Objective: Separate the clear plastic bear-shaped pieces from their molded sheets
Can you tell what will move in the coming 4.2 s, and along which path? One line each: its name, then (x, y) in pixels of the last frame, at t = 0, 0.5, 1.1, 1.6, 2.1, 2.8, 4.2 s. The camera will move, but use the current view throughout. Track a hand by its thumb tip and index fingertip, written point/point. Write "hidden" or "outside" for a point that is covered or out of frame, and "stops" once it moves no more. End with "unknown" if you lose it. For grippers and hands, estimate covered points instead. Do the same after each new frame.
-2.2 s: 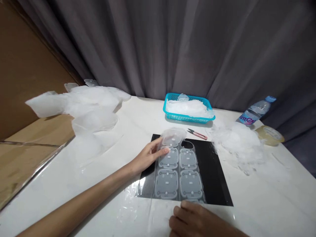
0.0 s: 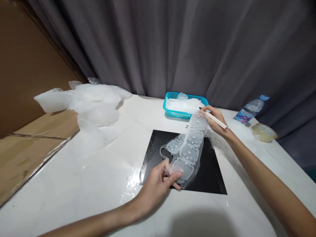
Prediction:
clear molded plastic sheet: (188, 150) (184, 153) (187, 156) (183, 158) (183, 162) (181, 163) (177, 163)
white craft knife: (213, 118) (215, 119) (212, 184) hidden hidden (198, 139) (210, 156)
pink thread snips: (192, 128) (192, 128) (192, 128) (192, 128) (192, 128) (185, 133) (162, 117)
left hand: (184, 172)/(172, 177) (176, 171)/(163, 192) (184, 162)/(186, 142) (180, 169)/(179, 146) (180, 174)/(176, 167) (184, 169)/(189, 160) (189, 160)/(190, 144)
right hand: (199, 111)/(201, 114) (202, 109)/(203, 114) (187, 175)/(185, 176) (189, 195)/(193, 201) unknown

